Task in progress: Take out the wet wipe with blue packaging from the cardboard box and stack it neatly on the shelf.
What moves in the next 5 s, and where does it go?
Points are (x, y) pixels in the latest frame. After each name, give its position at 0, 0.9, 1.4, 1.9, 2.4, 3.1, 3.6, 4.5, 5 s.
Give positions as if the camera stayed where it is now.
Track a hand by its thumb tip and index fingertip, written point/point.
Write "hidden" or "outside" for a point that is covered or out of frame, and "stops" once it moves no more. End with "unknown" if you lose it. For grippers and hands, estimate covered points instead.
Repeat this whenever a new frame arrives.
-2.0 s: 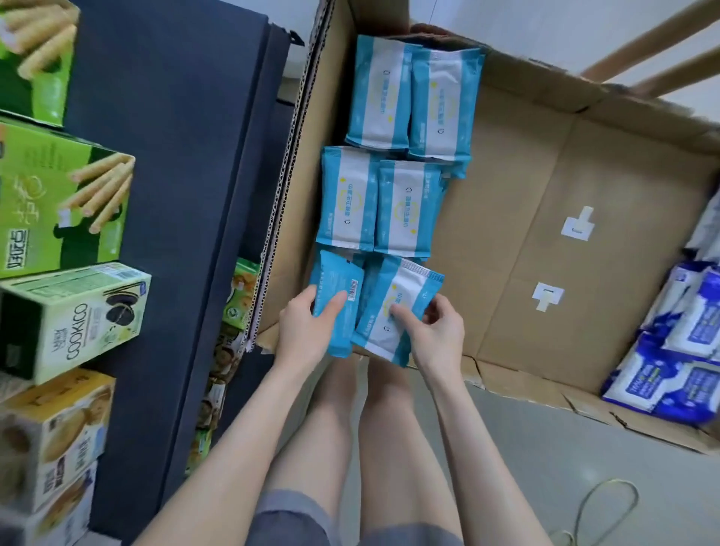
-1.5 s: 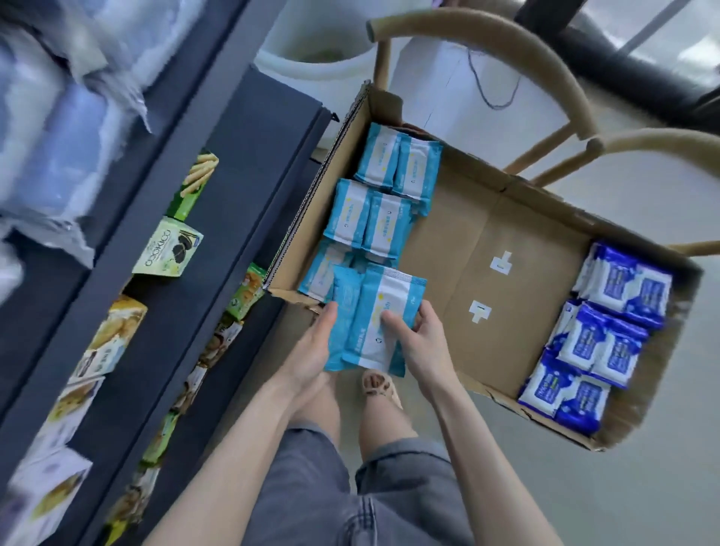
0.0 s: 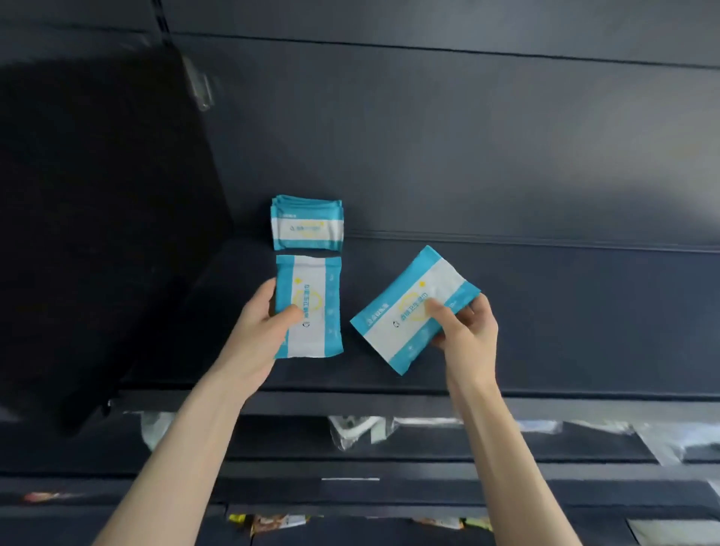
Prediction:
light blue wet wipe pack: (308, 306) (286, 219) (299, 222) (303, 219) (307, 218) (304, 216) hidden hidden hidden
light blue wet wipe pack: (414, 308) (321, 233) (311, 239) (306, 239) (308, 238) (305, 237) (300, 233) stops
left hand: (303, 307)/(308, 281) (299, 238)/(284, 213) (291, 246)/(271, 213) (293, 243)/(278, 220) (290, 244)/(284, 229) (290, 243)/(269, 207) (345, 237)/(346, 220) outside outside
right hand: (429, 301)/(441, 294) (326, 234)/(345, 215) (313, 247)/(340, 205) (310, 245)/(339, 194) (313, 246)/(341, 199) (314, 243)/(344, 198) (408, 260)/(421, 245) outside outside

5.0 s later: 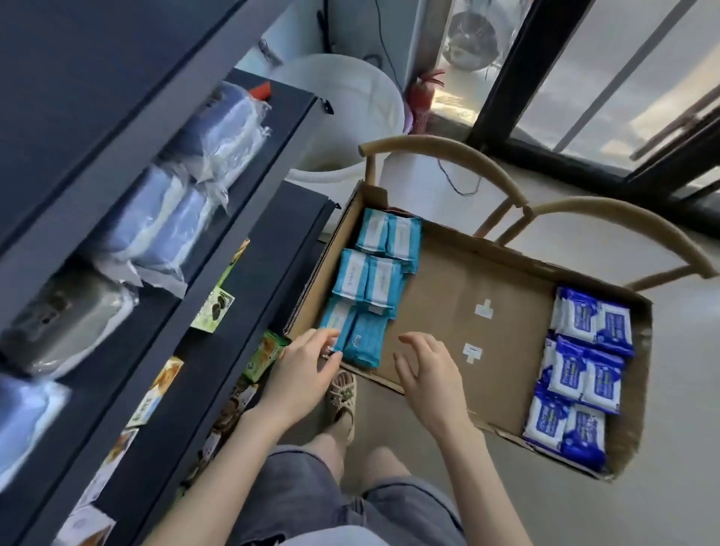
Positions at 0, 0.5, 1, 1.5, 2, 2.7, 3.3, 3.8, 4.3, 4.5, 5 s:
light blue wet wipe pack: (352, 275) (352, 275) (353, 274) (349, 268) (318, 326) outside hidden hidden hidden hidden hidden
light blue wet wipe pack: (382, 283) (382, 283) (383, 280) (391, 274) (368, 307) outside hidden hidden hidden hidden hidden
left hand: (338, 349)/(340, 328) (349, 286)/(346, 276) (353, 280)/(337, 274) (344, 283)/(341, 273) (307, 327)/(306, 320) outside unknown
right hand: (399, 351)/(401, 338) (385, 290)/(388, 286) (380, 284)/(397, 281) (389, 279)/(392, 276) (374, 337)/(375, 312) outside unknown

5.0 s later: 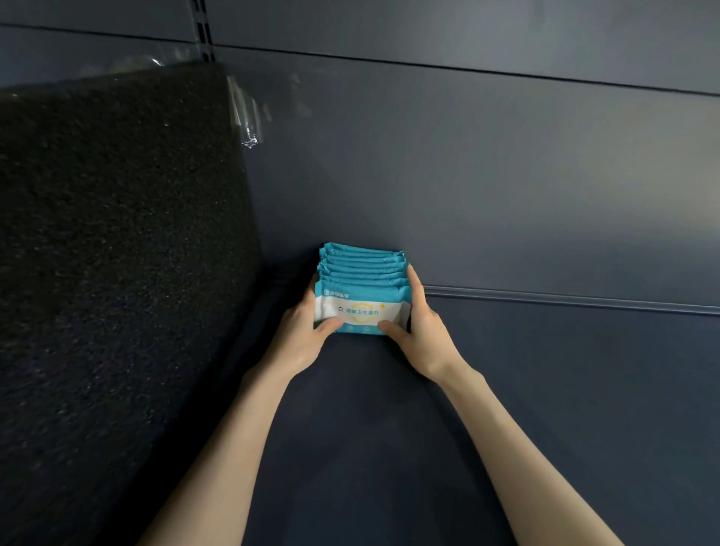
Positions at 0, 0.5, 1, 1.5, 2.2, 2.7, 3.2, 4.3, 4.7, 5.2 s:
left hand: (341, 314)/(328, 272) (343, 316)/(330, 278) (344, 316)/(332, 280) (341, 308)/(318, 260) outside outside outside outside outside outside
right hand: (383, 322)/(411, 263) (387, 320)/(408, 262) (388, 320)/(409, 263) (401, 312)/(428, 263) outside unknown

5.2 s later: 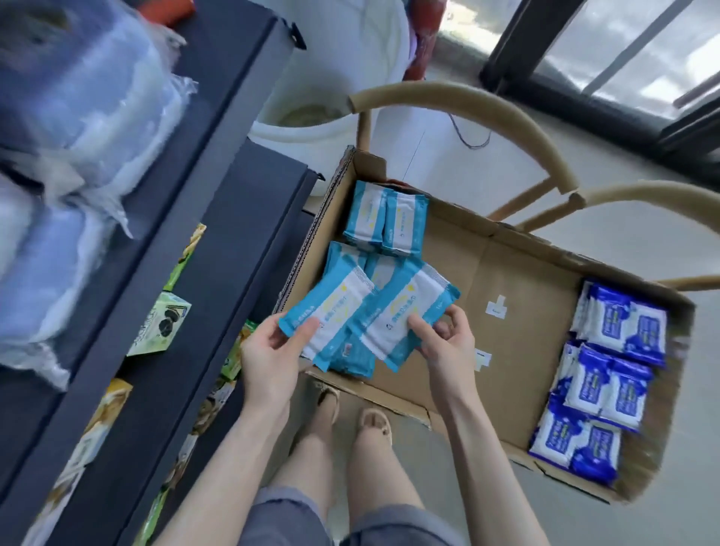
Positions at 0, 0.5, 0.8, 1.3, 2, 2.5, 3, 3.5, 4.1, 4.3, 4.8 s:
light blue wet wipe pack: (328, 312) outside hidden hidden hidden hidden hidden hidden hidden hidden hidden
light blue wet wipe pack: (404, 312) (339, 501) outside hidden hidden hidden hidden hidden hidden hidden hidden
left hand: (314, 320)/(309, 312) outside unknown
right hand: (411, 317)/(422, 302) outside/(389, 524) unknown

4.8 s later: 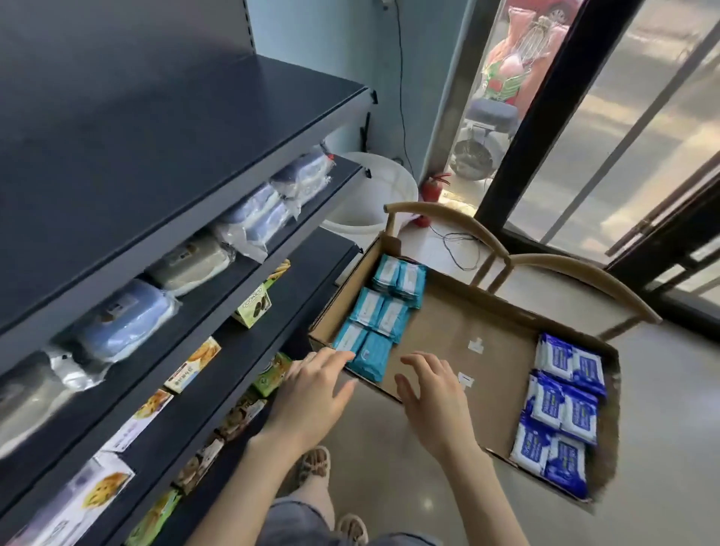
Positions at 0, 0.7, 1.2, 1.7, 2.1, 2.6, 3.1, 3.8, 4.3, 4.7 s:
light blue wet wipe pack: (367, 306) (367, 306) (367, 306) (369, 305) (370, 294) (353, 292) (230, 332) outside outside outside
light blue wet wipe pack: (391, 317) (391, 317) (391, 317) (393, 316) (399, 299) (399, 285) (298, 285) outside outside outside
left hand: (357, 369)/(357, 342) (368, 280)/(369, 274) (365, 307)/(355, 298) (367, 310)/(357, 306) (368, 294)/(364, 291) (346, 285)/(346, 285) (206, 317)/(218, 321) outside outside outside
right hand: (397, 379)/(401, 362) (398, 282)/(400, 278) (390, 308)/(397, 306) (388, 313)/(406, 311) (402, 293)/(404, 304) (406, 283)/(411, 277) (311, 285)/(319, 277) outside outside outside

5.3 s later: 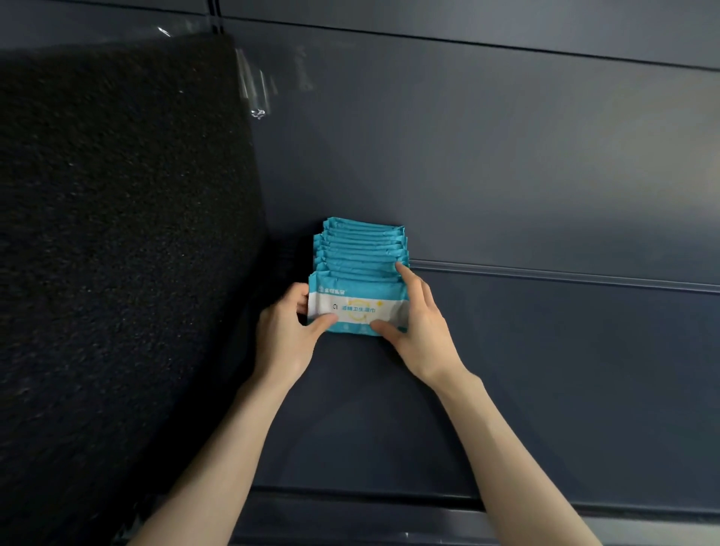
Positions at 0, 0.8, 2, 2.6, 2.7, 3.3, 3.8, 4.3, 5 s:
left hand: (336, 314)/(320, 296) (346, 323)/(335, 287) outside outside outside outside outside outside outside
right hand: (373, 319)/(397, 258) (373, 314)/(407, 253) outside outside outside outside outside outside outside

